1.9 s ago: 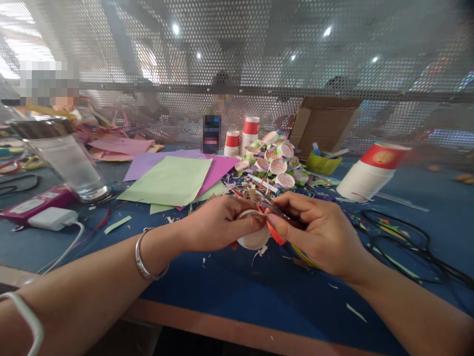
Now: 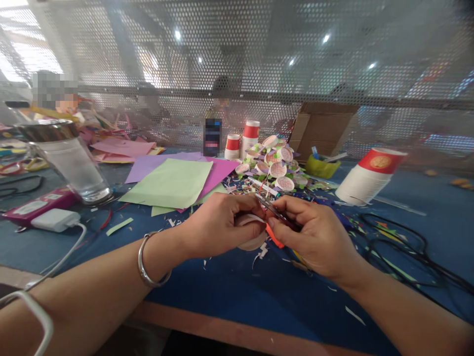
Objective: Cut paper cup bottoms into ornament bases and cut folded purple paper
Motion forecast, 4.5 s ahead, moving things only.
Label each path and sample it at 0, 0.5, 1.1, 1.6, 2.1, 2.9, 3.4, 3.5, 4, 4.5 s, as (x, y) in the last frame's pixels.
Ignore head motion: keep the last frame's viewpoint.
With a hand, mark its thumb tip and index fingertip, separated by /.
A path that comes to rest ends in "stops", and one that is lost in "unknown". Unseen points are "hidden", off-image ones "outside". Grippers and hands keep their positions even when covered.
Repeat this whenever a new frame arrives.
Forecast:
white paper cup bottom: (251, 231) (247, 232) (249, 212) (250, 206) (246, 207) (247, 208) (249, 196) (250, 195) (253, 214) (250, 209)
small metal thread snips: (277, 213) (277, 214) (285, 200) (270, 202) (271, 207) (272, 208) (285, 192) (285, 193) (280, 202) (280, 202)
left hand: (260, 227)/(265, 228) (260, 221)/(260, 225) (259, 210)/(255, 201) (259, 205)/(252, 200) (252, 209)/(248, 209) (257, 212)/(246, 213) (258, 197)/(247, 194) (258, 196)/(246, 188) (265, 213)/(261, 196) (260, 207)/(257, 194)
right hand: (266, 222)/(268, 226) (268, 222)/(270, 226) (271, 205)/(273, 204) (267, 211)/(273, 223) (265, 216)/(274, 227) (264, 215)/(273, 229) (280, 197)/(281, 212) (277, 197)/(278, 209) (265, 208)/(268, 212) (266, 207)/(266, 210)

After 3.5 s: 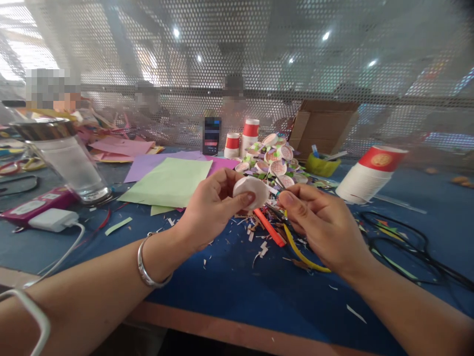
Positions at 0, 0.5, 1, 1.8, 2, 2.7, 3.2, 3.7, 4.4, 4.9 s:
white paper cup bottom: (250, 193) (253, 212) (250, 208) (261, 213) (262, 213) (256, 204) (248, 186) stops
small metal thread snips: (285, 191) (281, 200) (280, 200) (287, 200) (288, 199) (283, 195) (272, 199) (270, 200) (274, 199) (268, 202)
left hand: (258, 194)/(246, 186) (265, 211)/(261, 194) (260, 205)/(257, 192) (262, 193)/(271, 195) (263, 196)/(273, 195) (259, 217)/(266, 191) (251, 207)/(255, 169) (239, 202)/(267, 182) (256, 204)/(258, 176) (251, 202)/(260, 182)
right hand: (278, 195)/(278, 207) (265, 207)/(268, 210) (266, 205)/(266, 208) (272, 204)/(273, 208) (275, 204)/(276, 208) (275, 201)/(276, 204) (276, 203)/(278, 224) (271, 206)/(272, 226) (275, 203)/(285, 228) (269, 207)/(289, 233)

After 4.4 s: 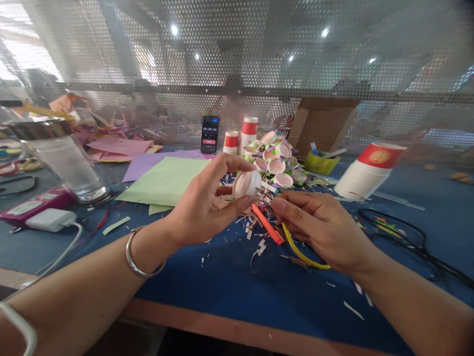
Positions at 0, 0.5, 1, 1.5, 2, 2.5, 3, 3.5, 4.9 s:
white paper cup bottom: (247, 185) (243, 184) (241, 184) (242, 184) (242, 186) (244, 188) (245, 190) (245, 191) (250, 197)
left hand: (253, 202)/(255, 174) (248, 200)/(257, 179) (240, 199)/(255, 175) (242, 203)/(253, 171) (242, 206)/(250, 174) (245, 207)/(251, 178) (244, 208)/(256, 186) (249, 206)/(251, 188) (254, 214)/(241, 188)
right hand: (272, 201)/(282, 226) (266, 205)/(286, 231) (263, 208)/(273, 229) (269, 199)/(280, 224) (270, 199)/(281, 223) (272, 198)/(283, 225) (269, 200)/(279, 225) stops

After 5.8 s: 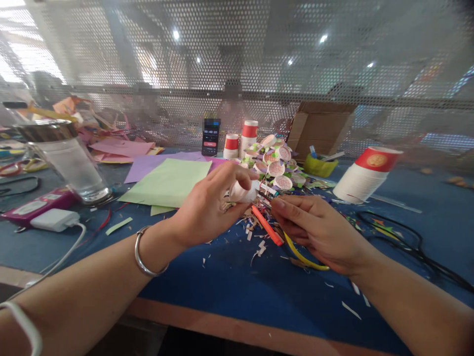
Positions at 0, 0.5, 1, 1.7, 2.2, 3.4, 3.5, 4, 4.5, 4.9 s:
white paper cup bottom: (245, 192) (240, 198) (237, 194) (238, 196) (241, 195) (243, 198) (242, 196) (243, 198) (243, 200) (238, 199)
small metal thread snips: (269, 200) (274, 208) (272, 204) (270, 206) (276, 205) (266, 206) (266, 206) (265, 207) (265, 208) (265, 202)
left hand: (251, 202)/(247, 194) (254, 194)/(246, 190) (251, 202)/(243, 187) (250, 204)/(245, 195) (257, 202)/(252, 182) (248, 217)/(253, 189) (248, 215)/(253, 188) (249, 217)/(255, 189) (242, 213)/(257, 190) (245, 214)/(251, 190)
right hand: (270, 200)/(284, 226) (275, 195)/(284, 219) (263, 208)/(274, 225) (263, 209)/(276, 230) (266, 207)/(281, 225) (263, 211)/(276, 233) (265, 210)/(277, 233) (263, 211)/(278, 236) (263, 213)/(280, 237) (265, 207)/(288, 231)

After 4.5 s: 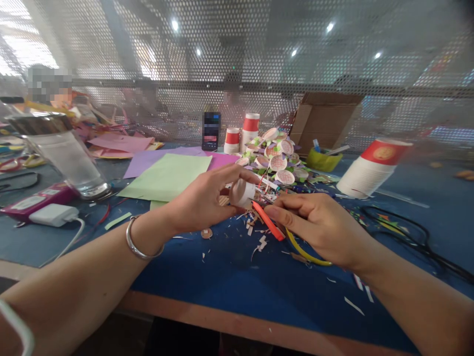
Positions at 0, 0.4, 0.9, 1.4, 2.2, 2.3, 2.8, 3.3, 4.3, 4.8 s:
white paper cup bottom: (243, 194) (238, 194) (249, 219) (248, 209) (253, 222) (254, 221) (250, 202) (251, 199) (257, 204) (258, 204)
small metal thread snips: (267, 203) (266, 197) (271, 205) (275, 205) (282, 194) (283, 194) (277, 193) (280, 198) (287, 200) (289, 194)
left hand: (242, 208)/(258, 183) (245, 209)/(252, 184) (266, 218)/(265, 229) (263, 210)/(260, 213) (279, 220)/(270, 231) (279, 219)/(273, 229) (267, 195)/(264, 207) (265, 194)/(261, 208) (270, 207)/(266, 190) (271, 196)/(265, 194)
right hand: (264, 208)/(281, 232) (267, 201)/(290, 226) (262, 217)/(264, 217) (263, 215)/(265, 218) (275, 213)/(278, 221) (273, 209)/(276, 218) (273, 193)/(274, 212) (272, 202)/(276, 217) (268, 202)/(273, 207) (269, 195)/(273, 204)

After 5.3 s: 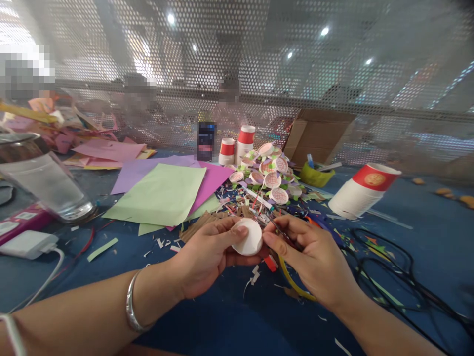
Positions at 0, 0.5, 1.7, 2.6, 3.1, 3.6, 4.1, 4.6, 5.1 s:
white paper cup bottom: (247, 236) (246, 241) (243, 235) (244, 239) (245, 246) (245, 248) (242, 240) (242, 244) (244, 255)
small metal thread snips: (280, 231) (276, 233) (269, 242) (272, 246) (277, 253) (278, 254) (279, 228) (271, 234) (272, 243)
left hand: (255, 225)/(258, 229) (248, 228)/(259, 238) (248, 242)/(256, 243) (244, 248)/(256, 252) (255, 256)/(259, 261) (258, 259)/(249, 269) (258, 250)/(252, 251) (259, 248)/(253, 253) (262, 253)/(255, 266)
right hand: (263, 233)/(263, 236) (259, 238)/(262, 238) (259, 251)/(262, 243) (262, 252)/(263, 245) (264, 261)/(271, 265) (265, 262)/(282, 276) (273, 233)/(277, 242) (267, 241)/(280, 260) (265, 250)/(276, 270)

